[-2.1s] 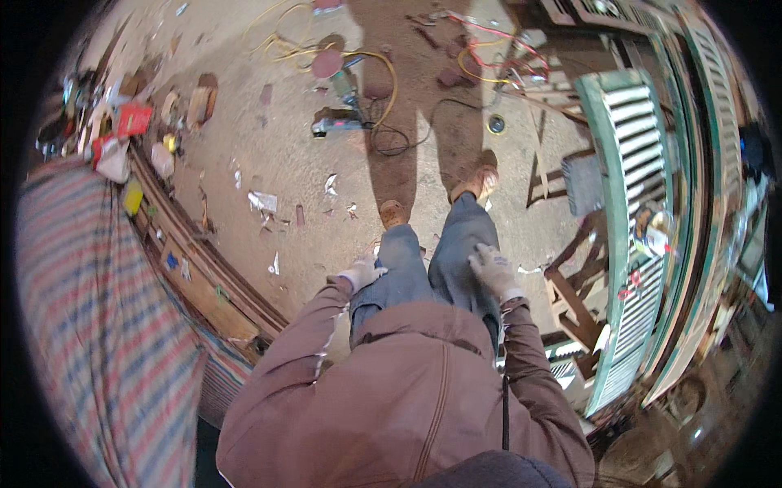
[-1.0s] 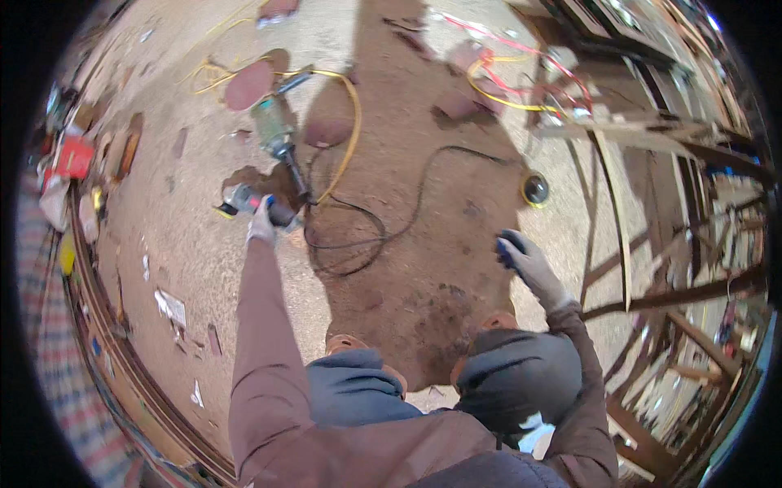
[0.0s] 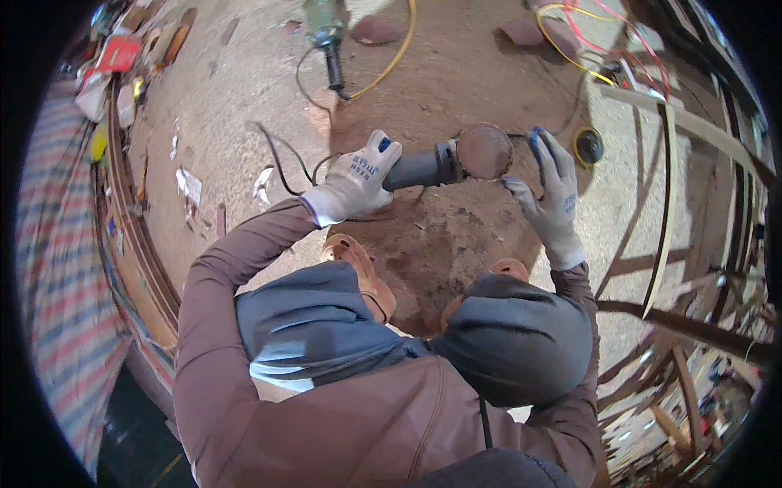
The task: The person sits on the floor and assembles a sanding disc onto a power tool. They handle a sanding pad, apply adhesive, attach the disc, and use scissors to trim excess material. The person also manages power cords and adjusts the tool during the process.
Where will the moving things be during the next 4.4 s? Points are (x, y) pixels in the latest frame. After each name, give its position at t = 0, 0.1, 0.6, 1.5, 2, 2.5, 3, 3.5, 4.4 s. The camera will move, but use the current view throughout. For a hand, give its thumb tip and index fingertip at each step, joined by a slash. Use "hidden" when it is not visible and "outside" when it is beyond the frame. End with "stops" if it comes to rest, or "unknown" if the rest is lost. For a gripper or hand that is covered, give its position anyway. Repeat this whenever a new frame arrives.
dark grey angle grinder with sanding disc: (422, 168) (443, 175) (481, 200) (473, 204) (465, 188) (447, 170) (442, 168) (451, 169) (508, 171)
left hand: (391, 189)/(393, 158) (411, 190)/(417, 158) (448, 203)/(464, 177) (454, 222)/(473, 188) (473, 213)/(487, 168) (473, 197)/(478, 161) (477, 198)/(482, 162) (478, 197)/(482, 162) (479, 205)/(490, 144)
right hand: (508, 179)/(533, 136) (509, 190)/(532, 150) (531, 196)/(535, 192) (524, 214)/(527, 206) (518, 163)/(528, 154) (515, 161)/(519, 153) (514, 152)/(519, 151) (519, 137)/(525, 138) (526, 172)/(528, 154)

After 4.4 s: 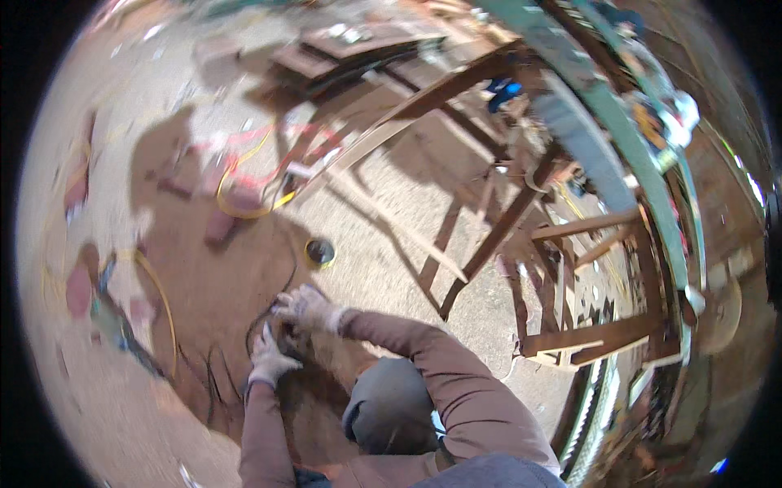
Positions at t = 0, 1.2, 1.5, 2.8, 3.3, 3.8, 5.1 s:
dark grey angle grinder with sanding disc: (276, 342) (272, 364) (266, 364) (268, 366) (271, 367) (273, 361) (275, 362)
round metal bowl: (654, 124) (517, 81) (370, 76) (328, 319) stops
left hand: (300, 365)/(263, 323) (297, 315)/(294, 310) (290, 311)/(288, 310) (285, 320)/(265, 307) (289, 324)/(267, 311) (297, 322)/(282, 314) (299, 323)/(270, 309)

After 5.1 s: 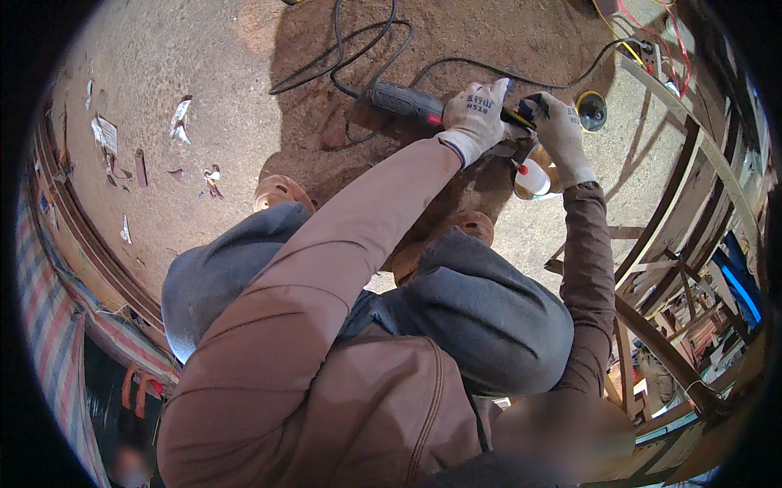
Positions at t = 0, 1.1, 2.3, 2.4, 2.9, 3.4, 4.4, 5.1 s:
dark grey angle grinder with sanding disc: (435, 113) (443, 117) (455, 135) (456, 140) (459, 160) (477, 145) (457, 115) (457, 125)
white glue bottle with red nozzle: (532, 178) (532, 178) (532, 178) (530, 178) (535, 190) (547, 182) (543, 175) (539, 169)
left hand: (506, 125)/(501, 80) (506, 124)/(506, 102) (514, 122)/(512, 112) (508, 133)/(510, 120) (492, 194)/(520, 139) (496, 137)/(537, 91) (508, 88)/(508, 36) (477, 108)/(521, 57)
right hand: (529, 106)/(529, 100) (531, 124)/(526, 111) (541, 182)/(558, 159) (522, 192)/(542, 162) (524, 192)/(547, 176) (532, 183)/(561, 177) (520, 169)/(557, 157) (511, 165)/(552, 151)

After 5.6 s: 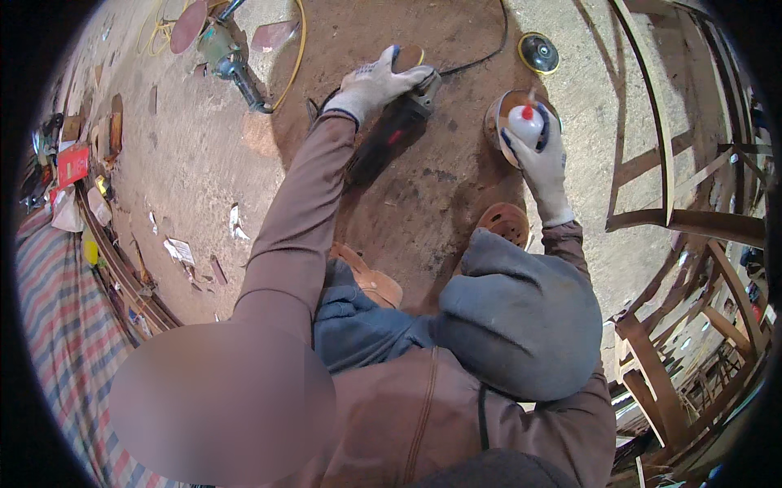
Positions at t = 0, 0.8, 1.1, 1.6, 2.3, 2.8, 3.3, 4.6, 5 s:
dark grey angle grinder with sanding disc: (396, 124) (389, 134) (375, 154) stops
yellow-rimmed black sanding pad: (538, 52) (538, 52) (540, 55) (482, 32) outside (385, 10) (393, 22) (408, 33) (415, 31)
white glue bottle with red nozzle: (525, 124) (585, 143) stops
left hand: (430, 77)/(387, 49) (469, 121)/(418, 66) (465, 73)/(389, 47) (408, 32)/(445, 26) (332, 4)/outside (339, 13)/outside (371, 15)/outside (377, 24)/(433, 5) (392, 29)/(438, 10)
right hand: (505, 132)/(537, 104) (572, 77)/(605, 59) (525, 67)/(547, 41) (511, 22)/(479, 21) (373, 54)/outside (404, 33)/(388, 12) (400, 67)/(378, 46) (424, 74)/(388, 54) (426, 59)/(402, 34)

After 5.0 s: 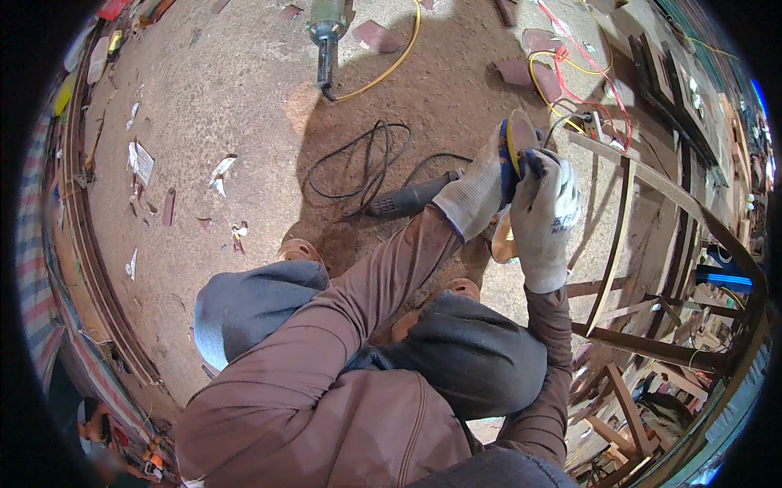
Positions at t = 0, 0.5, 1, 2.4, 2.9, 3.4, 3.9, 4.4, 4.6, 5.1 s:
yellow-rimmed black sanding pad: (520, 144) (524, 167) (548, 173) (530, 155) (528, 161) (518, 165) (526, 170) (525, 175) (525, 165) (532, 185)
left hand: (497, 124)/(531, 132) (505, 139)/(533, 154) (545, 158)/(554, 170) (512, 130)/(547, 139) (518, 111)/(548, 139) (499, 121)/(537, 132) (517, 129)/(536, 121) (503, 129)/(535, 131) (501, 124)/(532, 126) (536, 172)/(532, 132)
right hand: (528, 174)/(532, 154) (531, 181)/(531, 169) (568, 172)/(561, 166) (519, 190)/(540, 157) (526, 187)/(531, 179) (528, 185)/(534, 167) (541, 182)/(541, 176) (541, 184)/(542, 171) (521, 195)/(535, 165) (549, 182)/(540, 177)

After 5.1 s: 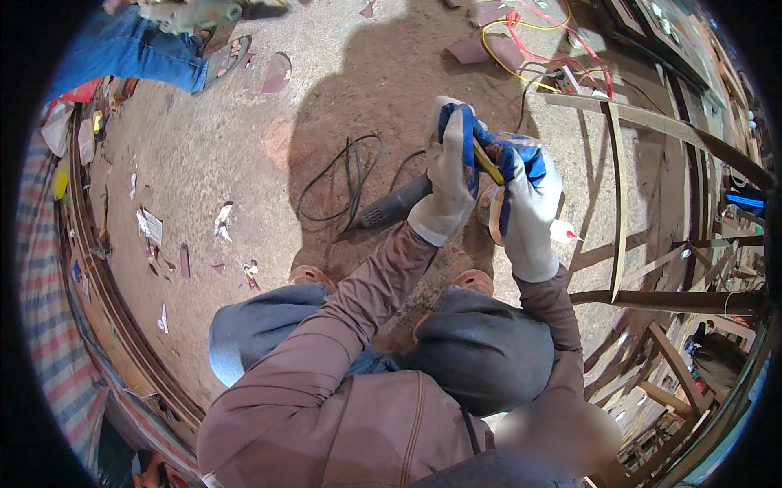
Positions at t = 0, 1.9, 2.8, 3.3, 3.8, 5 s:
yellow-rimmed black sanding pad: (485, 159) (495, 189) (498, 168) (481, 170) (498, 177) (495, 144)
left hand: (487, 144)/(468, 105) (479, 137)/(521, 149) (471, 124)/(477, 136) (484, 116)/(476, 130) (500, 158)/(491, 159) (520, 159)/(493, 115)
right hand: (501, 150)/(492, 148) (553, 175)/(529, 152) (512, 154)/(494, 148) (497, 178)/(489, 158) (514, 161)/(500, 158) (523, 159)/(521, 148)

